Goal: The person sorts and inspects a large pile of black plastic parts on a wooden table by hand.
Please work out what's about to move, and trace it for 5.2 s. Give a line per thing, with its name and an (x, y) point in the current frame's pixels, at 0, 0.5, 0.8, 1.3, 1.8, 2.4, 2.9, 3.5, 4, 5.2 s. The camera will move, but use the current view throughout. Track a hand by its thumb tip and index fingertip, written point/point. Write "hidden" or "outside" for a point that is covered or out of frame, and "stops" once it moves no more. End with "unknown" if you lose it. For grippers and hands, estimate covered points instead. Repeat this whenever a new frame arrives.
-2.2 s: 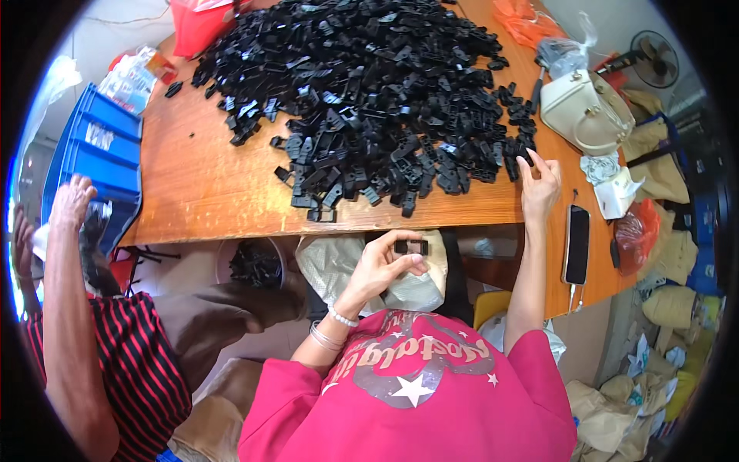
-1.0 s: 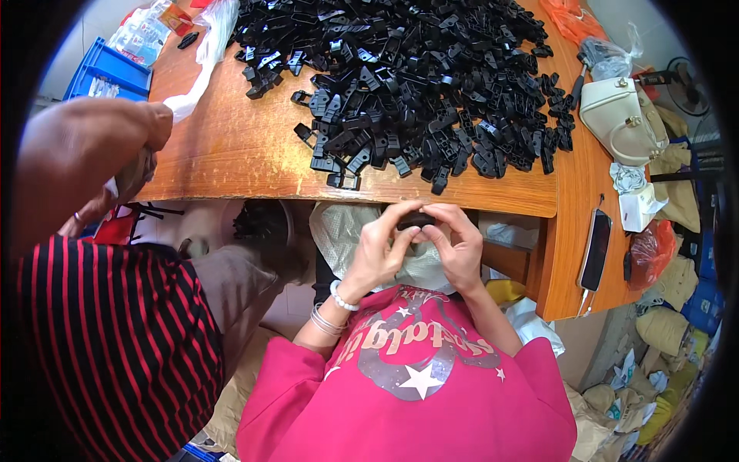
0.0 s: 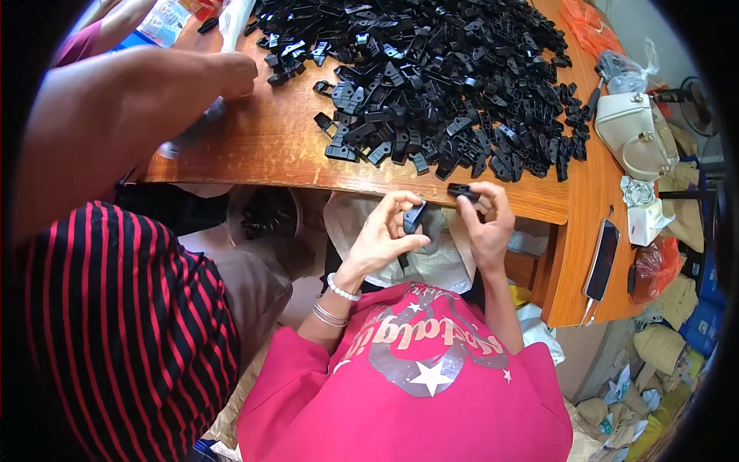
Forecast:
black plastic buckle insert: (463, 192) (434, 219) (429, 219) hidden hidden hidden hidden hidden hidden hidden
black plastic buckle frame: (341, 152) (341, 152) (341, 152) (338, 151) (387, 196) (424, 206) (427, 209) hidden hidden hidden
black plastic buckle insert: hidden hidden (476, 167) (474, 165) (475, 180) (441, 207) (439, 207) hidden hidden hidden
black plastic buckle frame: hidden hidden hidden hidden hidden hidden hidden hidden (363, 124) (435, 190)
black plastic buckle insert: hidden hidden hidden hidden hidden hidden hidden (494, 165) (483, 161) (450, 193)
left hand: (424, 232)/(417, 202) (426, 233)/(431, 211) (423, 232)/(421, 202) (340, 158)/(341, 147) (376, 203)/(381, 180) (425, 217)/(432, 192) (430, 222)/(434, 194) (367, 153)/(359, 149) (371, 125)/(360, 106) (438, 207)/(442, 179)
right hand: (461, 200)/(467, 188) (435, 229)/(437, 217) (430, 224)/(432, 203) (481, 180)/(475, 157) (476, 185)/(480, 174) (445, 220)/(452, 208) (438, 219)/(444, 196) (495, 179)/(499, 170) (486, 171)/(487, 151) (454, 205)/(459, 196)

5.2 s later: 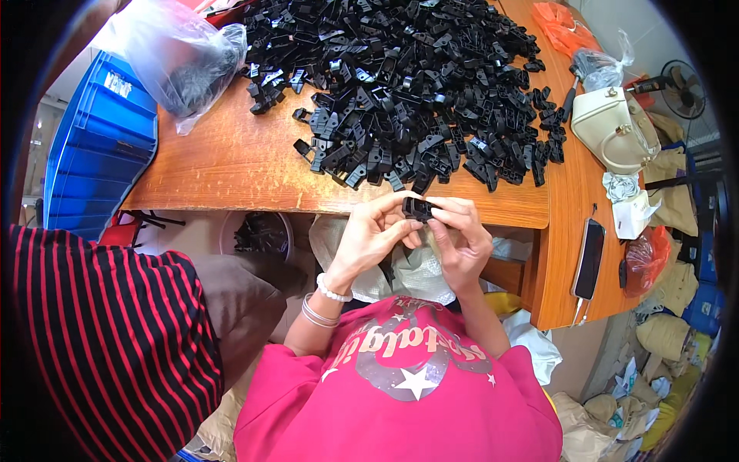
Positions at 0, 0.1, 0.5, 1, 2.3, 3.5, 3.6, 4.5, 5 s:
black plastic buckle frame: hidden hidden hidden (330, 162) (409, 217) hidden hidden hidden hidden
black plastic buckle frame: hidden hidden hidden hidden hidden (364, 128) (364, 128) (416, 214) (409, 212)
black plastic buckle insert: hidden hidden hidden hidden hidden (448, 173) (450, 173) (440, 193) (421, 213)
left hand: (417, 224)/(420, 197) (417, 226)/(421, 199) (418, 228)/(424, 200) (338, 160)/(330, 152) (406, 229)/(412, 198) (370, 137)/(370, 124) (371, 135)/(375, 121) (421, 230)/(424, 206) (418, 227)/(420, 210)
right hand: (432, 221)/(435, 212) (433, 222)/(437, 212) (431, 220)/(437, 197) (467, 195)/(466, 186) (415, 233)/(422, 202) (441, 180)/(448, 167) (449, 180)/(452, 165) (454, 195)/(445, 183) (433, 217)/(427, 204)

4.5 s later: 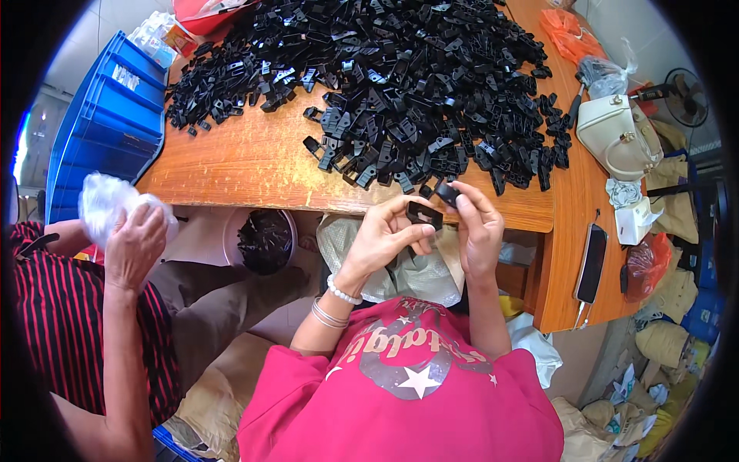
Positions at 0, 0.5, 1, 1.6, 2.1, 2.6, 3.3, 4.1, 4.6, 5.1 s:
clear plastic bag: (118, 208) (118, 208) (118, 208) (118, 208) (583, 246) (500, 259) (505, 245) (511, 251) stops
black plastic buckle insert: (448, 194) (430, 213) hidden hidden hidden hidden hidden (429, 204) (434, 218) (426, 221)
left hand: (429, 231)/(432, 207) (426, 228)/(427, 211) (539, 160)/(559, 176) (477, 275)/(490, 264) (389, 253)/(388, 241) (395, 267)/(394, 253) (406, 238)/(408, 231) (415, 225)/(411, 202) (415, 229)/(421, 211) (417, 233)/(418, 207)
right hand: (461, 197)/(453, 185) (441, 217)/(436, 205) (430, 242)/(434, 231) (457, 260)/(463, 254) (536, 253)/(559, 228) (491, 261)/(492, 255) (496, 242)/(491, 247) (440, 212)/(439, 189) (440, 228)/(439, 208) (429, 229)/(427, 211)

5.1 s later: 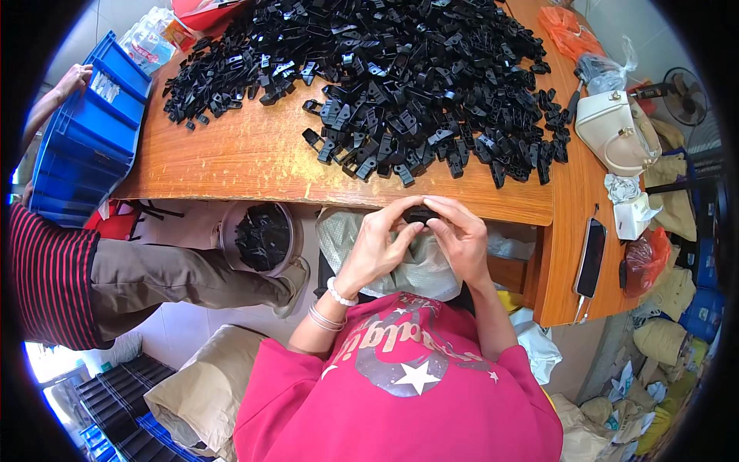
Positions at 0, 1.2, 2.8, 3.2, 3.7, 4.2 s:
black plastic buckle frame: hidden hidden (389, 176) (413, 201) hidden hidden
black plastic buckle insert: hidden hidden (469, 159) (433, 200) hidden hidden
left hand: (417, 226)/(419, 200) (374, 160)/(359, 153) (397, 178)/(385, 160) (415, 216)/(416, 191) (405, 184)/(396, 176) (387, 154)/(372, 159)
right hand: (430, 222)/(428, 203) (466, 184)/(466, 171) (469, 164)/(470, 145) (434, 207)/(435, 193) (422, 212)/(420, 204) (447, 178)/(454, 176)

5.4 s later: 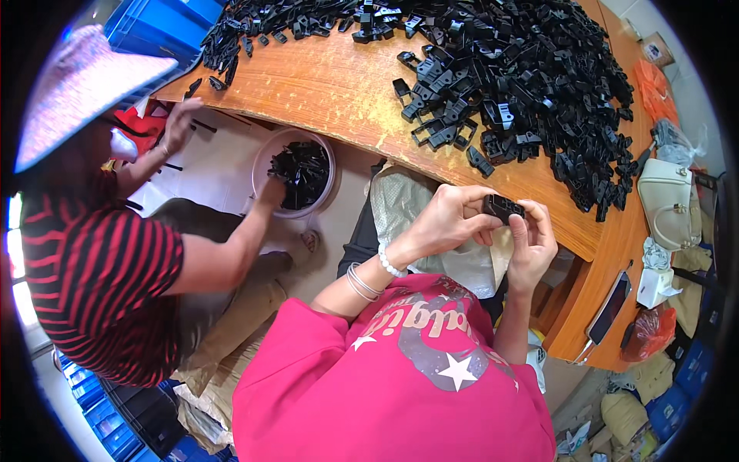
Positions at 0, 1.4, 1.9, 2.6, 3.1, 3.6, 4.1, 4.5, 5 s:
black plastic buckle frame: (479, 162) (479, 162) (481, 187) (490, 207) (484, 212) hidden hidden hidden hidden
black plastic buckle insert: hidden hidden hidden (565, 194) (497, 214) hidden hidden hidden hidden
black plastic buckle frame: hidden hidden hidden hidden hidden (486, 146) (466, 147) (488, 175) (484, 189)
black plastic buckle insert: hidden hidden hidden hidden hidden (549, 181) (551, 180) (501, 181) (497, 193)
left hand: (496, 221)/(502, 206) (452, 173)/(452, 165) (474, 191)/(477, 174) (487, 221)/(478, 205) (489, 226)/(491, 204) (499, 163)/(474, 157) (478, 155)/(466, 150) (490, 189)/(491, 165) (481, 203)/(491, 176)
right hand: (511, 215)/(518, 204) (536, 202)/(536, 192) (554, 172)/(565, 165) (549, 178)/(558, 175) (504, 228)/(509, 212) (535, 202)/(542, 190) (546, 188)/(557, 177) (504, 193)/(510, 176) (493, 202)/(496, 185)

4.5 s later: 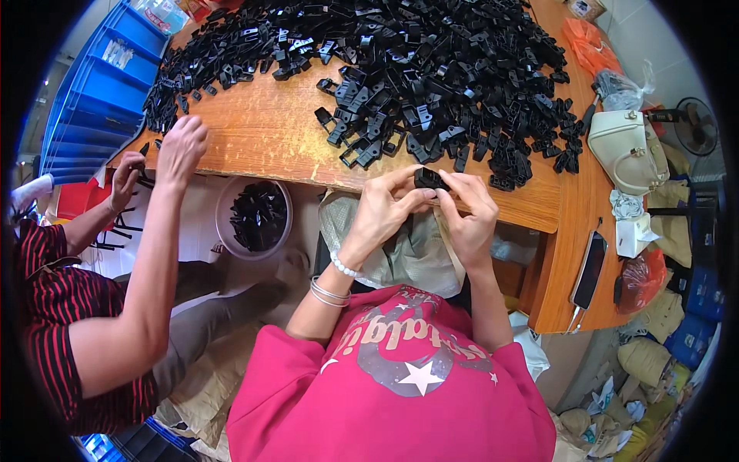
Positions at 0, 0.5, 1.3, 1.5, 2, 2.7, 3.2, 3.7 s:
black plastic buckle frame: hidden hidden (362, 161) (388, 187) (411, 194) hidden hidden hidden
black plastic buckle insert: (461, 158) (461, 158) (465, 173) (435, 186) (426, 190) hidden hidden hidden
black plastic buckle frame: hidden hidden hidden hidden (373, 156) (378, 158) (403, 172) (406, 182)
black plastic buckle insert: hidden hidden hidden hidden hidden (457, 132) (421, 174) (420, 182)
left hand: (428, 191)/(425, 168) (423, 207)/(426, 178) (369, 171)/(354, 167) (408, 196)/(398, 173) (417, 206)/(420, 180) (384, 166)/(370, 169) (409, 181)/(404, 162) (411, 193)/(411, 173)
right hand: (443, 192)/(445, 174) (436, 203)/(436, 186) (459, 177)/(471, 169) (435, 196)/(446, 187) (430, 201)/(431, 186) (449, 136)/(462, 142) (426, 181)/(431, 168) (424, 190)/(424, 171)

